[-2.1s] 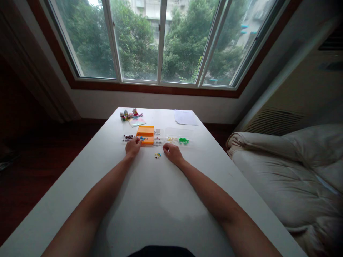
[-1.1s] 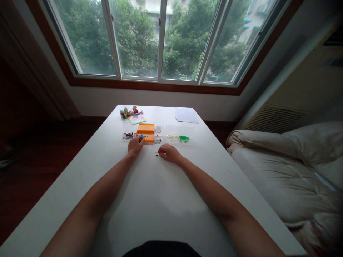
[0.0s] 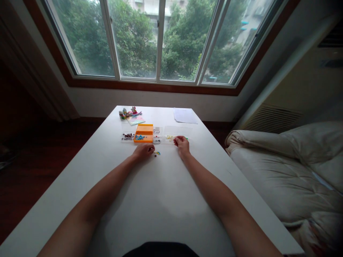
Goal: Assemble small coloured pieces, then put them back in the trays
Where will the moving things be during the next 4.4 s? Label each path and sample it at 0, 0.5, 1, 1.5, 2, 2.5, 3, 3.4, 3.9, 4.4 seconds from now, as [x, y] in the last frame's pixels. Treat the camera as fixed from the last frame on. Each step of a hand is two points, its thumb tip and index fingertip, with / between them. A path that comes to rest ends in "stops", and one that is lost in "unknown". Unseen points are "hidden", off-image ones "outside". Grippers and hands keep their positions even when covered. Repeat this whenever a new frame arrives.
left hand: [154, 150]/[154, 151] [155, 154]/[155, 154] [155, 156]/[157, 155] [153, 148]/[154, 147] [124, 133]/[124, 133] [143, 139]/[145, 138] [157, 151]/[158, 151] [158, 153]/[159, 152] [152, 145]/[154, 145] [140, 137]/[140, 136]
right hand: [175, 138]/[177, 138] [175, 138]/[175, 138] [174, 139]/[174, 138] [174, 140]/[173, 139] [174, 140]/[172, 139] [172, 141]/[171, 140] [172, 141]/[171, 140] stops

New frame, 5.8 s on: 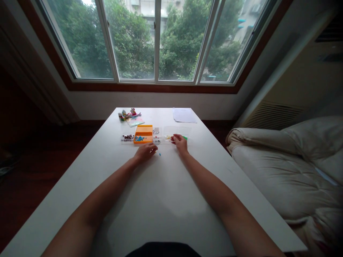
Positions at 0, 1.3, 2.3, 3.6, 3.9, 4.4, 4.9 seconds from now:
left hand: [155, 150]/[157, 151] [145, 141]/[145, 140] [144, 141]/[147, 139] [152, 150]/[154, 150] stops
right hand: [174, 137]/[174, 136] [170, 141]/[168, 141] [158, 152]/[156, 151] [168, 142]/[166, 141] [155, 155]/[154, 154] [156, 155]/[155, 156] [173, 138]/[173, 139]

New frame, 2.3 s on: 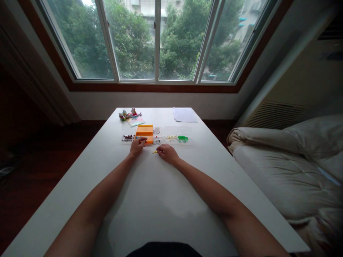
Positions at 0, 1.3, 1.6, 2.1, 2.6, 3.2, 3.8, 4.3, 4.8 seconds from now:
left hand: [145, 141]/[147, 139] [152, 150]/[155, 149] [152, 149]/[153, 149] [151, 149]/[153, 149] [150, 151]/[153, 151] [153, 155]/[154, 154] [149, 148]/[150, 148] [150, 149]/[150, 149] [154, 151]/[154, 152]
right hand: [159, 152]/[157, 151] [168, 142]/[166, 141] [155, 155]/[155, 154] [156, 155]/[156, 156] [174, 138]/[173, 138] [166, 144]/[164, 144] [156, 156]/[153, 155] [156, 155]/[155, 155] [160, 151]/[159, 152]

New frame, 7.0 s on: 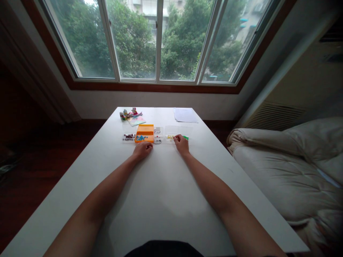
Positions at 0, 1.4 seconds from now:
right hand: [175, 137]/[175, 140] [160, 160]/[160, 148]

